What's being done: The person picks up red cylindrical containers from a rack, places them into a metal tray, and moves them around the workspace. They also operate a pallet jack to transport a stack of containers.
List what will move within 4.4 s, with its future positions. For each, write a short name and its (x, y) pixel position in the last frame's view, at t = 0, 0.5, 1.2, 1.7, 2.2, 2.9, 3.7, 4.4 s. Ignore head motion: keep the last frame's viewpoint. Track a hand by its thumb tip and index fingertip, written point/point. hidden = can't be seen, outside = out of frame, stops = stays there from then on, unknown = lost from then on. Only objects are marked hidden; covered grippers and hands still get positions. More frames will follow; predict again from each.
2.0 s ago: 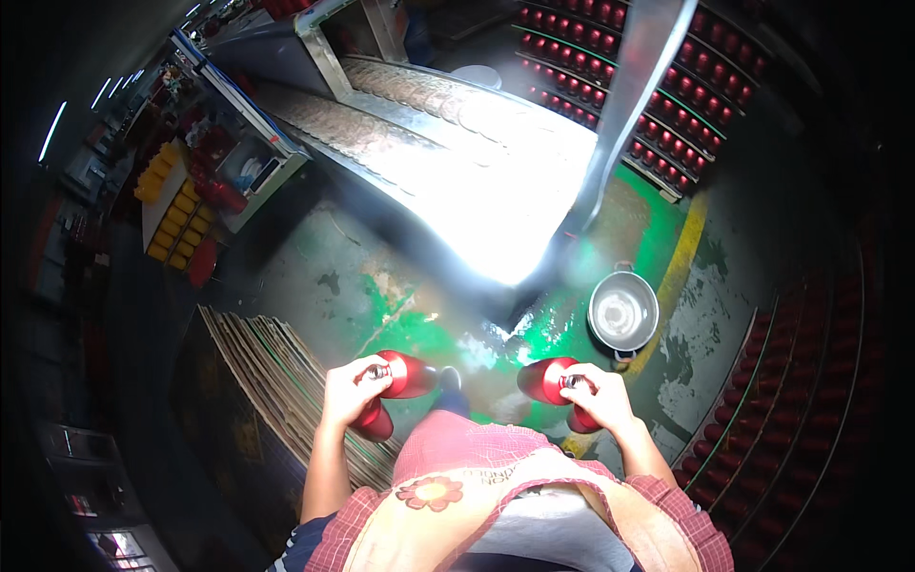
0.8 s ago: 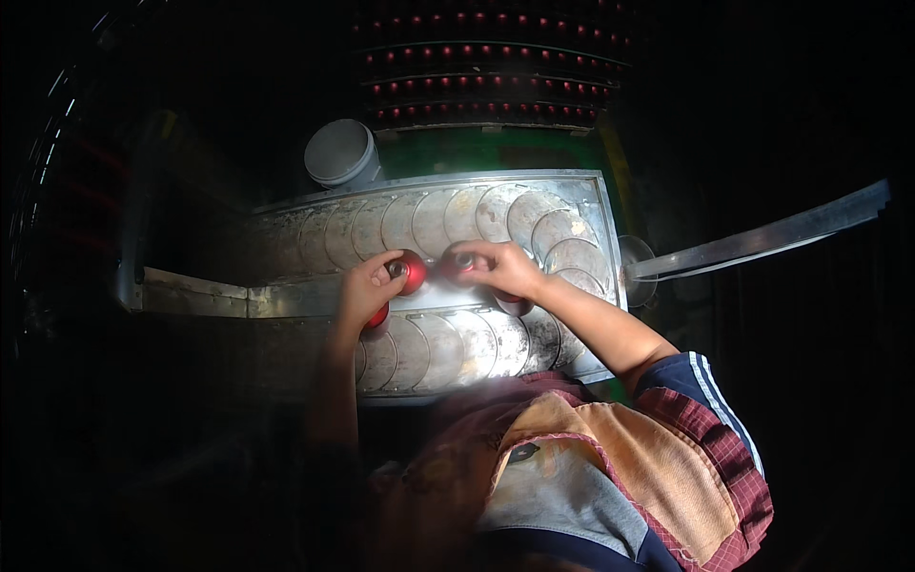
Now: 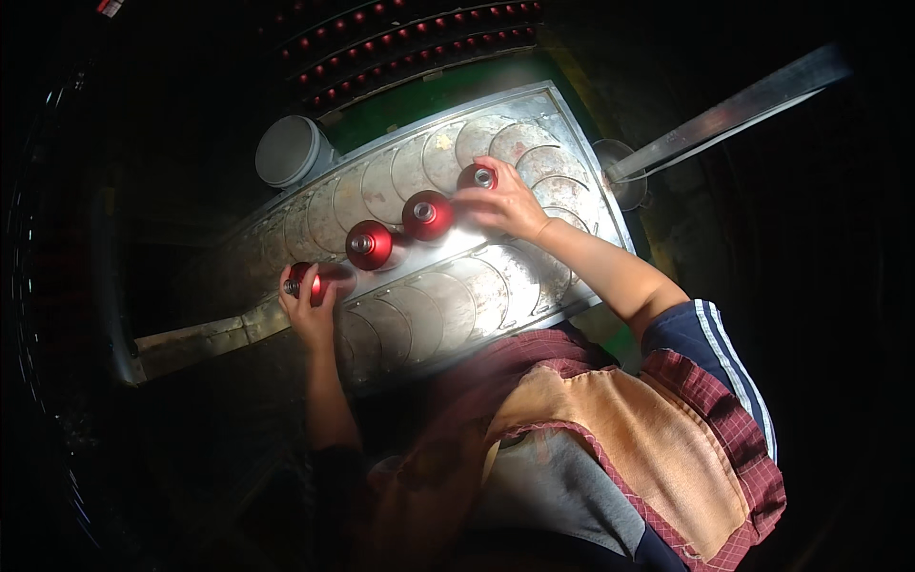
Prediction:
red metal bottle: (370, 245) (370, 245) (370, 245) (370, 245) (370, 245) (497, 179) (572, 217) (750, 93)
red metal bottle: (306, 283) (608, 283) (742, 105) (814, 163) (509, 85) (482, 127) (482, 127) hidden
red metal bottle: (427, 216) (427, 216) (427, 216) (427, 216) (427, 216) (555, 155) (679, 190) (790, 127)
red metal bottle: (476, 184) (718, 211) (788, 127) (813, 214) (614, 75) (610, 106) (610, 106) hidden
left hand: (331, 286)/(316, 268) (537, 244)/(542, 205) (702, 99)/(717, 112) (685, 88)/(683, 85) (499, 95)/(498, 68) (513, 186)/(509, 155) (598, 218)/(595, 182) (748, 92)/(756, 105)
right hand: (477, 216)/(461, 196) (745, 213)/(730, 195) (756, 125)/(743, 113) (788, 191)/(773, 176) (578, 93)/(568, 73) (590, 176)/(565, 164) (696, 192)/(696, 162) (791, 142)/(778, 130)

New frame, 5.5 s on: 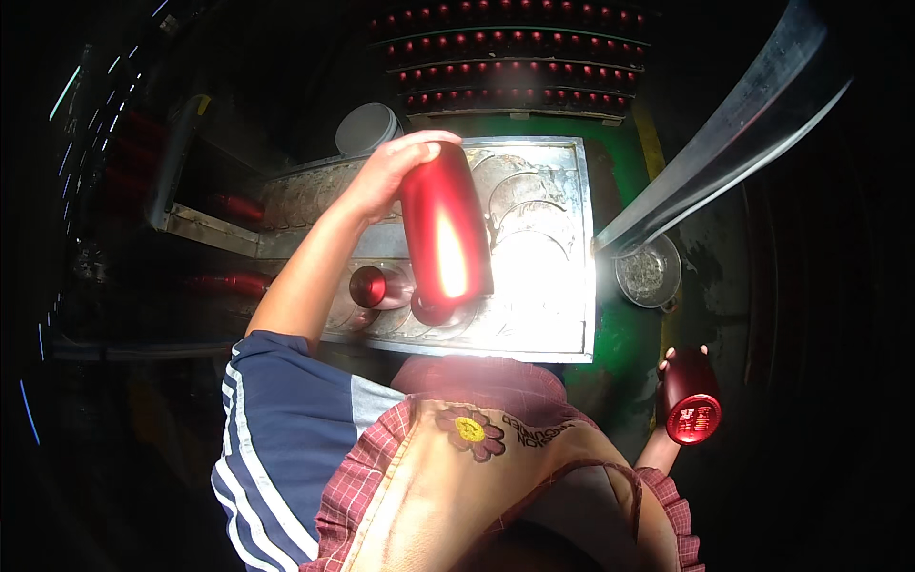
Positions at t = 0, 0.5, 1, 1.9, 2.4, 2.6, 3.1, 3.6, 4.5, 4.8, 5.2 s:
red metal bottle: (443, 225) (384, 169) (288, 191) (288, 191) hidden hidden hidden hidden hidden hidden hidden
red metal bottle: (691, 396) (401, 154) (341, 171) (423, 261) hidden hidden hidden hidden hidden hidden hidden
left hand: (437, 159)/(457, 152) (400, 174)/(403, 157) (363, 328)/(367, 293) (644, 360)/(651, 357) (761, 322)/(761, 321) (789, 258)/(787, 256) (768, 142)/(766, 143) (699, 133)/(697, 131) (462, 99)/(464, 102) (440, 23)/(443, 25) outside
right hand: (711, 369)/(702, 342) (457, 174)/(456, 144) (393, 190)/(381, 163) (772, 451)/(785, 435) (823, 376)/(827, 365) (831, 326)/(833, 317) (801, 149)/(796, 140) (714, 84)/(709, 84) (486, 1)/(481, 7) outside outside

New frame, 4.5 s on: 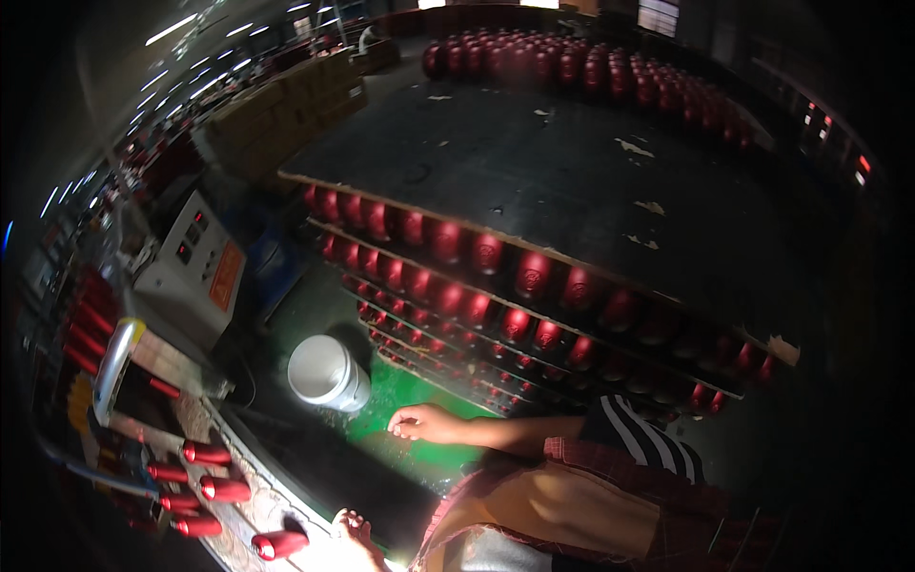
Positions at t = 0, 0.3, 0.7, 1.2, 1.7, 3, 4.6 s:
large black board: (550, 193) (550, 193) (553, 204) (547, 235) (549, 200) (393, 124) (368, 130)
left hand: (338, 516)/(343, 509) (341, 432)/(348, 428) (382, 228)/(410, 239) (417, 192)/(428, 196) (322, 165)/(342, 159) (259, 112)/(272, 102) (311, 164)/(316, 166)
right hand: (399, 431)/(393, 431) (501, 391)/(494, 384) (788, 248)/(796, 258) (787, 250)/(782, 256) (787, 284)/(784, 292) (637, 163)/(656, 179) unknown

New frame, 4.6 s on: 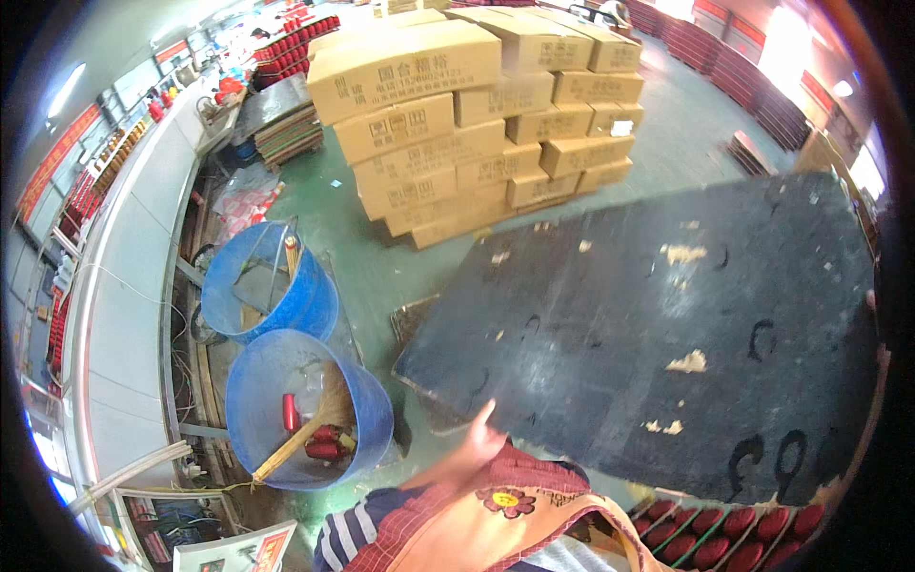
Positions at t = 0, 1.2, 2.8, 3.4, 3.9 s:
large black board: (643, 336) (579, 305) stops
pallet jack: hidden hidden (657, 73) (626, 50) (622, 51)
left hand: (489, 408)/(499, 407) (554, 389)/(553, 399) (639, 31)/(635, 34) (597, 5)/(596, 8) (656, 42)/(652, 43)

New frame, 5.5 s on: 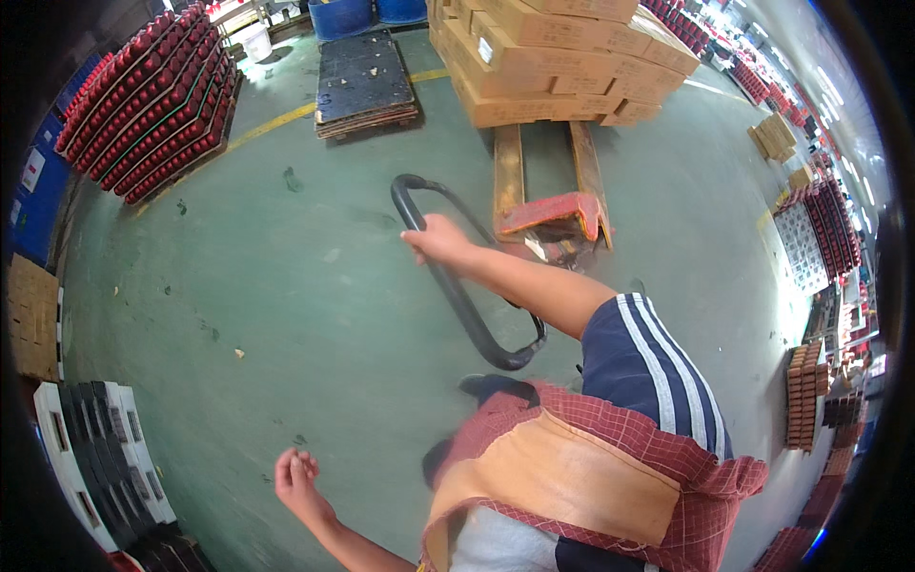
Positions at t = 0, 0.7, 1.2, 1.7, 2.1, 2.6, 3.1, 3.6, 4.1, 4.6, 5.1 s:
pallet jack: (550, 214) (269, 319) (170, 279) (123, 277) (93, 259) (69, 252) (63, 228) (57, 223) (59, 210) (60, 195) (67, 179)
left hand: (293, 457)/(294, 450) (102, 399)/(104, 394) (86, 364)/(89, 362) (60, 315)/(63, 314) (56, 311)/(59, 312) (47, 277)/(50, 277) (48, 256)/(50, 256) (50, 219)/(51, 218) (55, 206)/(56, 206) (62, 177)/(63, 177) (72, 148)/(73, 148)
right hand: (403, 239)/(416, 243) (195, 249)/(204, 255) (144, 210)/(148, 216) (118, 201)/(118, 205) (92, 209)/(94, 213) (67, 224)/(69, 227) (59, 225)/(57, 230) (55, 219)/(54, 222) (61, 198)/(60, 201) (61, 186)/(60, 188) (67, 171)/(65, 174)

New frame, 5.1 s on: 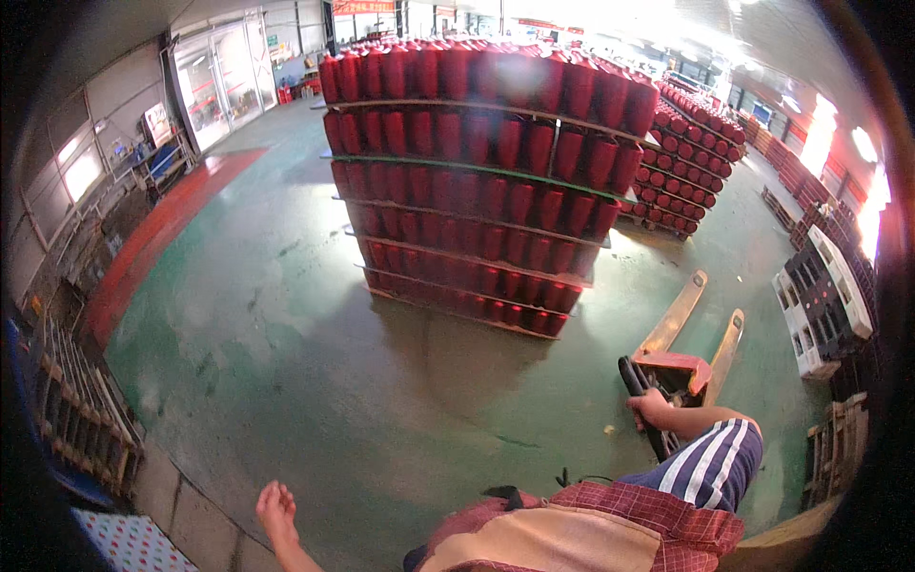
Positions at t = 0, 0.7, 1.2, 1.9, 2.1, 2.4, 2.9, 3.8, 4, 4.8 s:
pallet jack: (676, 369) (428, 381) (307, 310) (187, 253) (164, 255) (151, 269) (145, 221) (138, 285) (122, 308) (122, 429)
left hand: (271, 485)/(273, 482) (211, 275)/(216, 274) (230, 258)/(236, 259) (166, 275)/(166, 270) (146, 261)/(150, 257) (138, 243)/(142, 236) (127, 233)/(129, 228) (101, 282)/(102, 277) (91, 308)/(91, 302) (79, 446)/(80, 438)
right hand: (627, 403)/(638, 412) (396, 424)/(400, 436) (265, 353)/(270, 363) (137, 300)/(140, 305) (102, 318)/(105, 329) (94, 348)/(91, 351) unknown

